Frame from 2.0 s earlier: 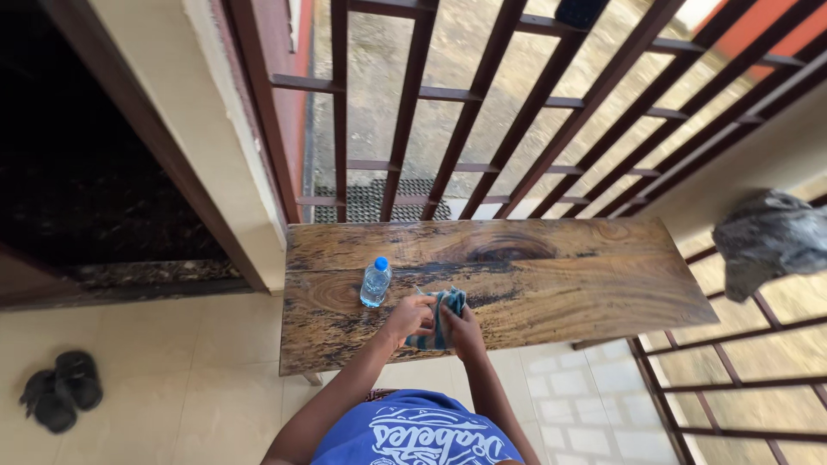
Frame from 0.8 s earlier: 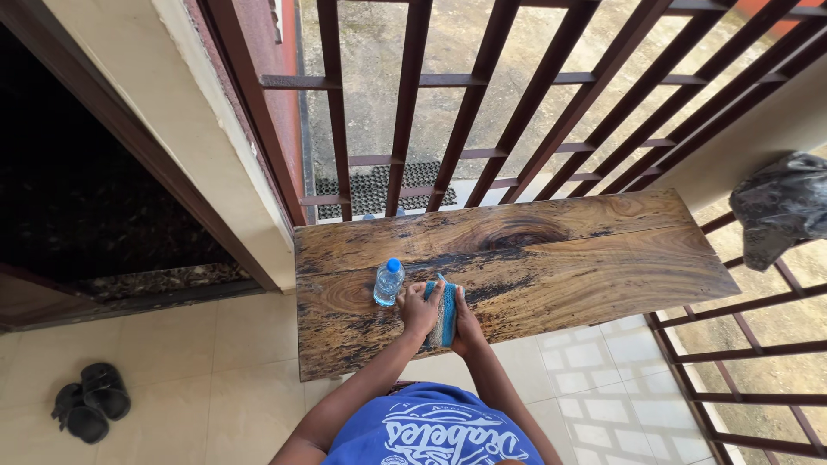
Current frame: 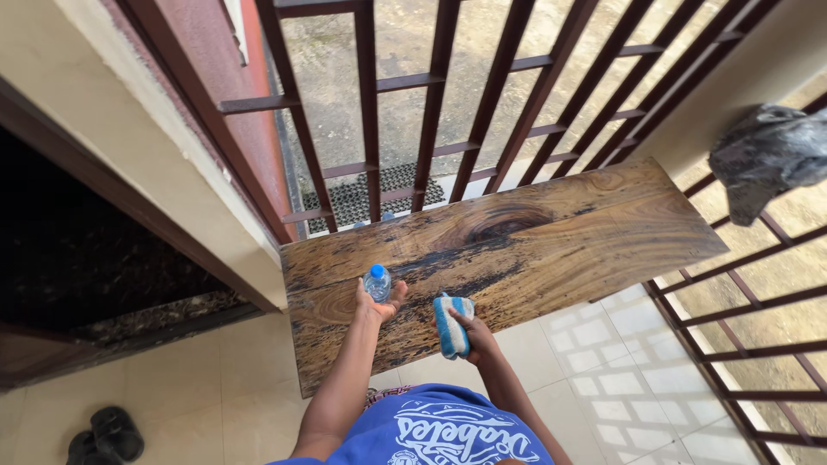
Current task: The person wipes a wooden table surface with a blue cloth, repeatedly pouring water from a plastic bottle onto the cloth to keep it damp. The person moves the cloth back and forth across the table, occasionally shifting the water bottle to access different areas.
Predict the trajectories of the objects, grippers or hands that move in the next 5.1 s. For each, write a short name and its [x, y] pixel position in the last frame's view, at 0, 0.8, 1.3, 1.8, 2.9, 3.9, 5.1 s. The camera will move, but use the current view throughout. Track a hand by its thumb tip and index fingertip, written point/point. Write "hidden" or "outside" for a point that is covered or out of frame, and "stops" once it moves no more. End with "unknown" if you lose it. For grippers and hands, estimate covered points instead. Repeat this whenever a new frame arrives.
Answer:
clear plastic water bottle with blue cap: [377, 284] [382, 274] [393, 272] [402, 269] [362, 261] [366, 251] [528, 276]
blue and white striped cloth: [452, 324] [438, 327] [448, 333] [446, 337] [415, 336] [404, 339] [564, 311]
left hand: [358, 279]/[394, 283] [383, 267]/[388, 270] [408, 273]/[393, 263] [423, 275]/[395, 257] [390, 275]/[368, 249] [390, 270]/[378, 252] [516, 259]/[539, 280]
right hand: [452, 309]/[442, 312] [462, 295]/[426, 305] [464, 296]/[431, 311] [461, 300]/[430, 315] [429, 297]/[398, 308] [420, 299]/[392, 306] [574, 294]/[549, 299]

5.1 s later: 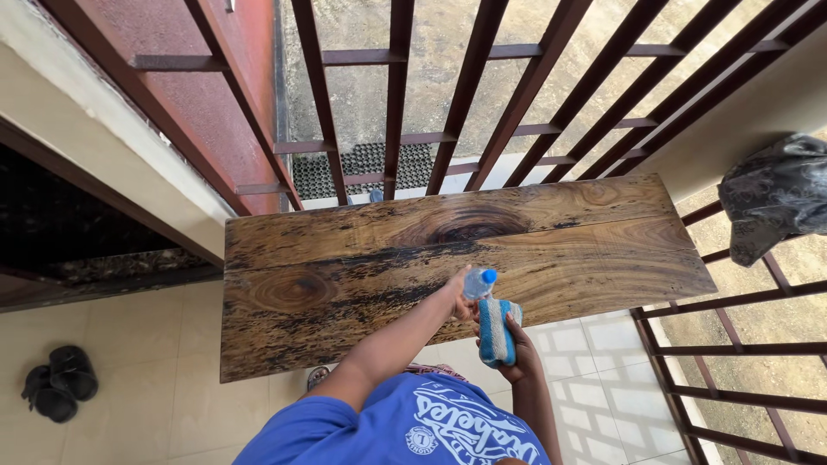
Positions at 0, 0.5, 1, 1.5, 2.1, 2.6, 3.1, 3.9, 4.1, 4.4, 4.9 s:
blue and white striped cloth: [498, 331] [478, 330] [384, 325] [352, 268] [352, 218] [353, 218] [312, 241] [320, 205] [289, 198] [289, 234] [248, 231]
left hand: [468, 264]/[488, 290] [448, 262]/[470, 290] [297, 271]/[300, 288] [272, 292]/[248, 267] [276, 288]/[253, 266] stops
right hand: [510, 314]/[486, 314] [487, 318]/[469, 317] [393, 307]/[378, 309] [349, 265]/[366, 249] [339, 221]/[353, 210] [347, 226]/[350, 215] [319, 254]/[311, 242] [321, 214]/[320, 201] [292, 207]/[286, 196] [299, 240]/[288, 230] [259, 244]/[245, 234]

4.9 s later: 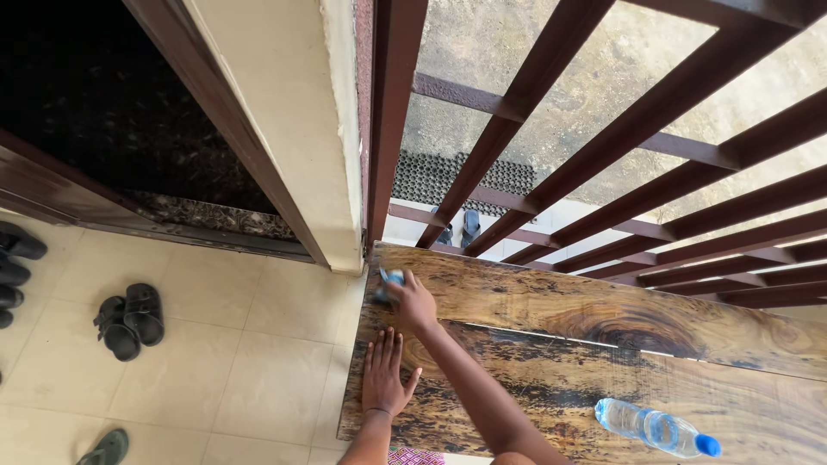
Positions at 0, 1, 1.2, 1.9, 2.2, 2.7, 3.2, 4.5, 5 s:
blue and white striped cloth: [389, 284] [404, 249] [370, 276] [418, 307] [493, 269] [498, 294] [451, 296] [448, 399] [471, 371]
right hand: [398, 304]/[385, 288] [408, 259]/[393, 248] [385, 288]/[367, 282] [422, 325]/[416, 306] [487, 277]/[492, 264] [497, 301]/[502, 289] [450, 315]/[451, 296] [445, 423]/[444, 400] [467, 388]/[466, 374]

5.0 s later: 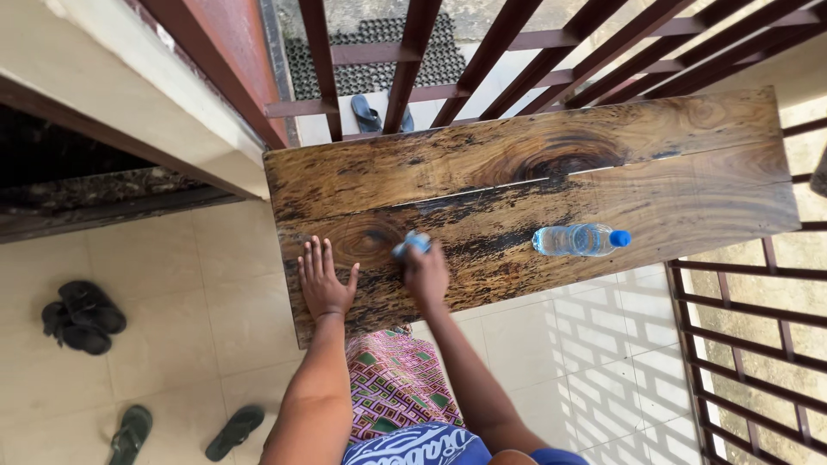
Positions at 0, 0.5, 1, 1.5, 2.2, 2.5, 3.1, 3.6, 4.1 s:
blue and white striped cloth: [412, 245] [456, 251] [490, 300] [443, 309] [463, 281] [461, 230] [443, 257] [386, 285] [339, 250]
left hand: [356, 263]/[324, 237] [355, 264]/[323, 240] [357, 267]/[327, 243] [359, 266]/[328, 241] [357, 268]/[325, 243] [355, 268]/[322, 244] [354, 270]/[322, 247] [337, 272]/[314, 247] [328, 299]/[304, 250]
right hand: [413, 262]/[408, 250] [451, 264]/[453, 248] [486, 308]/[488, 296] [441, 323]/[442, 306] [460, 293]/[462, 273] [455, 240]/[460, 223] [438, 269]/[444, 252] [386, 300]/[386, 278] [340, 266]/[339, 247]

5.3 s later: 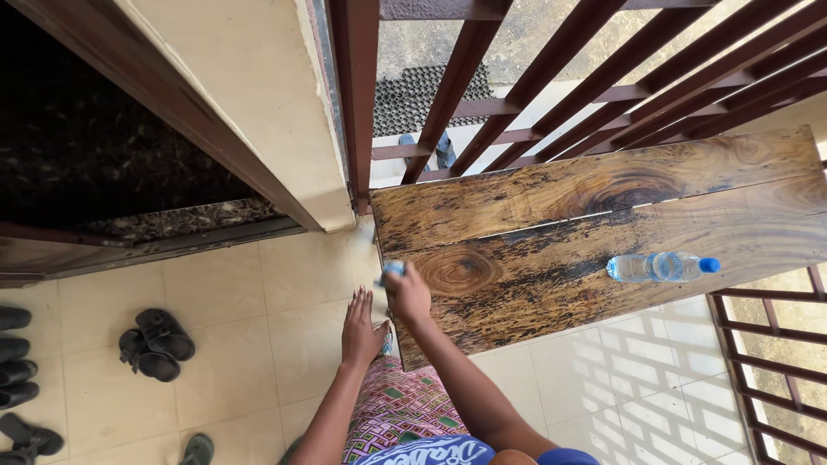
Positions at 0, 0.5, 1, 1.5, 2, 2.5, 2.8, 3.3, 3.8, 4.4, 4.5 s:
blue and white striped cloth: [390, 273] [397, 254] [381, 283] [413, 286] [424, 344] [417, 358] [459, 305] [495, 333] [475, 347] [453, 341] [459, 344]
left hand: [387, 322]/[367, 291] [364, 313]/[349, 291] [366, 311]/[353, 296] [369, 314]/[358, 302] [382, 314]/[378, 307] [399, 316]/[390, 289] [424, 365]/[410, 308] [426, 371]/[412, 306] [425, 371]/[412, 306] [442, 347]/[418, 308] [450, 342]/[429, 310]
right hand: [393, 293]/[386, 274] [397, 270]/[390, 256] [390, 300]/[376, 295] [416, 300]/[410, 291] [432, 347]/[414, 352] [426, 368]/[417, 365] [460, 322]/[455, 305] [492, 345]/[497, 330] [474, 360]/[475, 344] [451, 332]/[459, 319] [463, 331]/[468, 317]

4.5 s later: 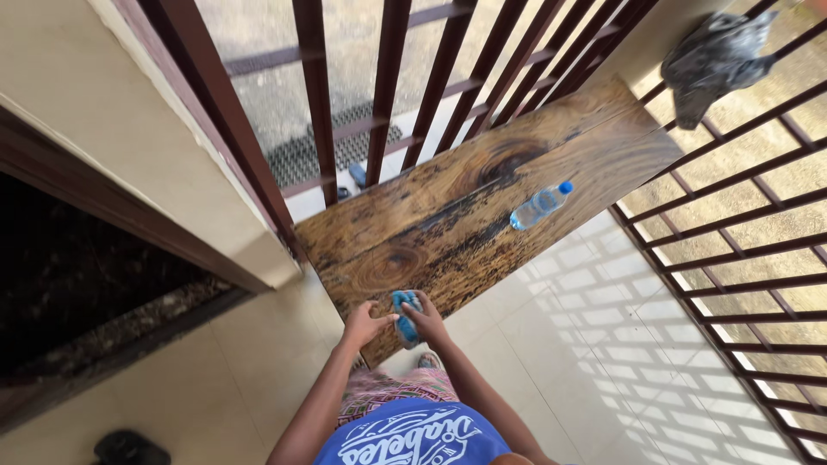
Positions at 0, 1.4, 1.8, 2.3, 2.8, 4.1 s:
clear plastic water bottle with blue cap: [540, 205] [540, 205] [547, 195] [533, 206] [508, 182] [541, 163]
blue and white striped cloth: [406, 316] [592, 239] [603, 247] [606, 238] [592, 235] [565, 246]
left hand: [398, 319]/[375, 302] [549, 169]/[524, 201] [559, 170]/[574, 184] [556, 182]/[554, 191] [554, 179]/[530, 178] [606, 179]/[579, 158]
right hand: [405, 304]/[406, 293] [597, 227]/[582, 229] [616, 234]/[592, 237] [623, 228]/[589, 230] [614, 226]/[570, 224] [578, 229]/[547, 226]

